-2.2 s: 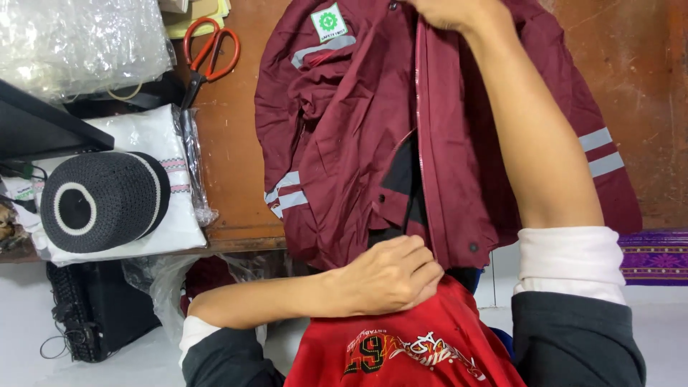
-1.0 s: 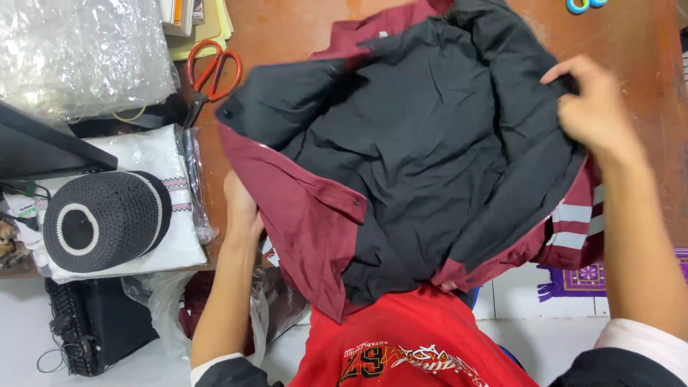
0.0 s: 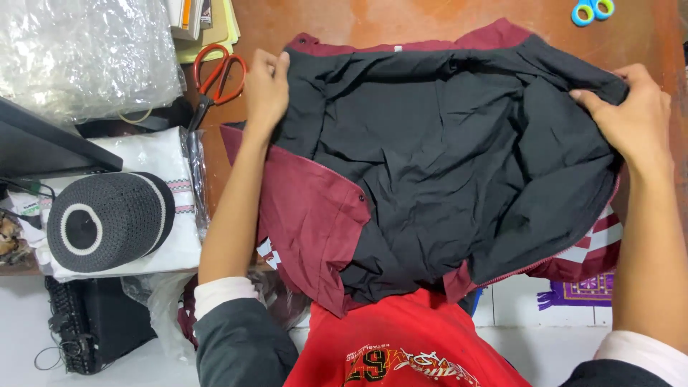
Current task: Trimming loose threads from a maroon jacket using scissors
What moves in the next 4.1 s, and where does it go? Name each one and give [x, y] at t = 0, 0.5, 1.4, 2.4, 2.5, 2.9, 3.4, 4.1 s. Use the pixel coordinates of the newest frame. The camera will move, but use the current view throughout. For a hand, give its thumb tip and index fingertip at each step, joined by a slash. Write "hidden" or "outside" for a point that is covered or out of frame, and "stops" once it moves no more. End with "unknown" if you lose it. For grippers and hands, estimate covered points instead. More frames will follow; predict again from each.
maroon jacket with black lining: [425, 161] [434, 169] [416, 154] [422, 154] [423, 156] [424, 163] [425, 163] [408, 154]
left hand: [282, 50]/[277, 67] [386, 73]/[389, 38] [353, 74]/[333, 44] [332, 36]/[335, 44] [313, 25]/[319, 39] [352, 50]/[352, 46] [348, 53]/[349, 57] [333, 196]/[333, 193]
right hand: [578, 93]/[611, 78] [455, 64]/[457, 28] [452, 55]/[457, 27] [458, 50]/[462, 34] stops

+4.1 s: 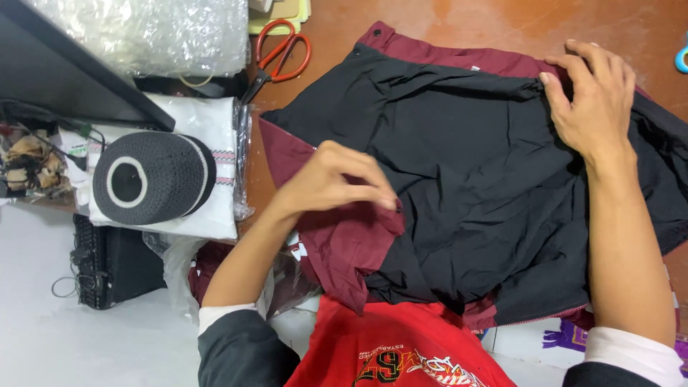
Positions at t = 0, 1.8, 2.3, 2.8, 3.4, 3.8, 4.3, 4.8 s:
maroon jacket with black lining: [468, 177] [455, 161] [479, 148] [474, 160] [476, 171] [465, 157] [461, 159] [489, 171]
left hand: [389, 211]/[388, 206] [350, 66]/[337, 49] [318, 87]/[317, 74] [326, 15]/[318, 24] [360, 67]/[376, 59] [353, 74]/[332, 60] [323, 52]/[328, 26] [391, 55]/[406, 53]
right hand: [545, 75]/[550, 58] outside/[511, 2] unknown

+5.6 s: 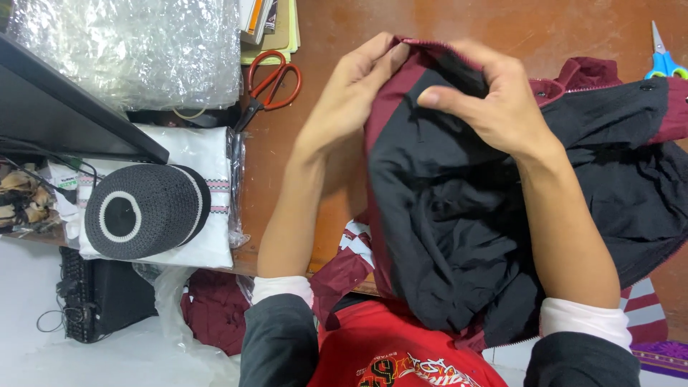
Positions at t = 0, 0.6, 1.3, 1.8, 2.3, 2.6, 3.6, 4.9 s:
maroon jacket with black lining: [484, 193] [521, 199] [511, 168] [478, 175] [486, 212] [489, 207] [481, 211] [503, 177]
left hand: [406, 48]/[419, 61] [452, 153]/[469, 151] [378, 113]/[378, 94] [285, 85]/[302, 77] [376, 149]/[363, 156] [367, 140]/[366, 139] [363, 173]/[346, 170] [360, 132]/[350, 159]
right hand: [425, 86]/[426, 59] outside unknown

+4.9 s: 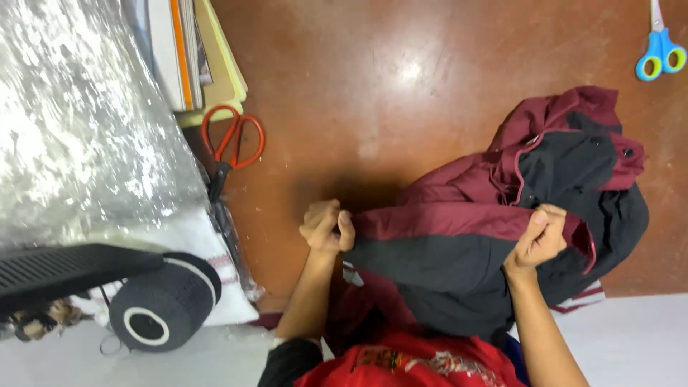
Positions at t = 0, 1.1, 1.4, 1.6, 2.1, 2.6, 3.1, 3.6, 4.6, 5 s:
maroon jacket with black lining: [489, 226] [502, 264] [496, 267] [496, 268] [487, 267] [498, 242] [478, 258] [494, 323] [459, 263] [466, 291]
left hand: [341, 215]/[336, 234] [350, 225]/[350, 242] [357, 228]/[357, 245] [376, 230]/[365, 245] [368, 242]/[360, 243] [371, 213]/[360, 219] [349, 218]/[350, 218] [423, 269]/[418, 258] [380, 215]/[374, 216] [407, 221]/[400, 233]
right hand: [546, 221]/[530, 230] [553, 234]/[536, 242] [558, 233]/[541, 244] [558, 242]/[546, 253] [611, 180]/[601, 179] [580, 167]/[591, 188] [574, 167]/[581, 193] [448, 247]/[458, 249] [558, 173]/[575, 190] [528, 224]/[556, 179]

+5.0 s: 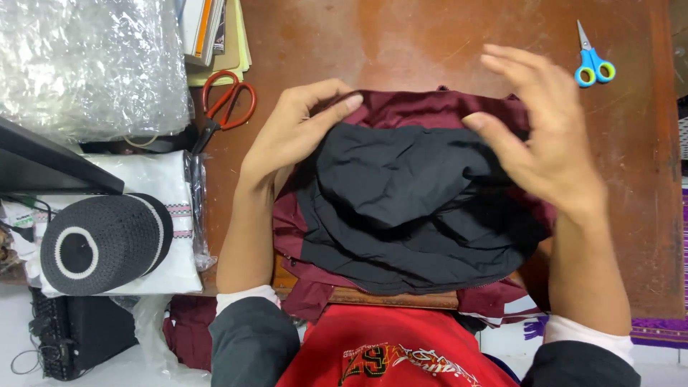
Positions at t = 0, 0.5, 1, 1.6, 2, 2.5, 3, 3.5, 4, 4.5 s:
maroon jacket with black lining: [414, 193] [415, 206] [422, 201] [427, 193] [429, 188] [433, 219] [441, 213] stops
left hand: [359, 102]/[353, 121] [352, 138]/[357, 124] [353, 109]/[322, 139] [344, 113]/[339, 123] [346, 93]/[326, 125] [394, 129]/[397, 146] [401, 132]/[416, 123] [411, 174]/[424, 140] [416, 162]/[412, 164] [413, 154]/[414, 149]
right hand: [467, 116]/[484, 62] [488, 111]/[490, 121] [498, 116]/[502, 126] [522, 93]/[524, 108] [537, 104]/[538, 118] [412, 174]/[426, 93] [424, 178]/[436, 154] [425, 179]/[431, 140] [424, 175]/[442, 141] [422, 175]/[440, 144]

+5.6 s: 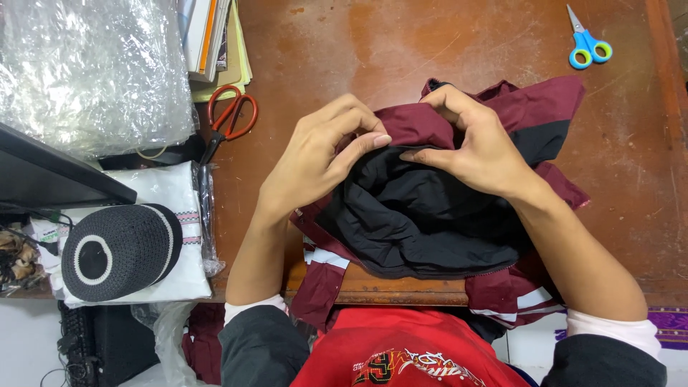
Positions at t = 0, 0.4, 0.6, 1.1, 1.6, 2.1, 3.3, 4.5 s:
small blue-handled scissors: [585, 42] [585, 42] [591, 41] [592, 49] [412, 140] [380, 162] [357, 170] [429, 83]
left hand: [385, 136]/[383, 138] [391, 128]/[388, 134] [386, 125]/[383, 131] [379, 122]/[379, 129] [376, 128]/[378, 135] [364, 130]/[367, 135] [364, 128]/[368, 135] [270, 74]/[271, 80]
right hand: [404, 157]/[416, 118] outside/[633, 21] [574, 50]/[593, 48] [595, 65]/[622, 60] [465, 169]/[493, 123] [473, 164]/[495, 135] [469, 157]/[494, 134] [515, 94]/[566, 62]

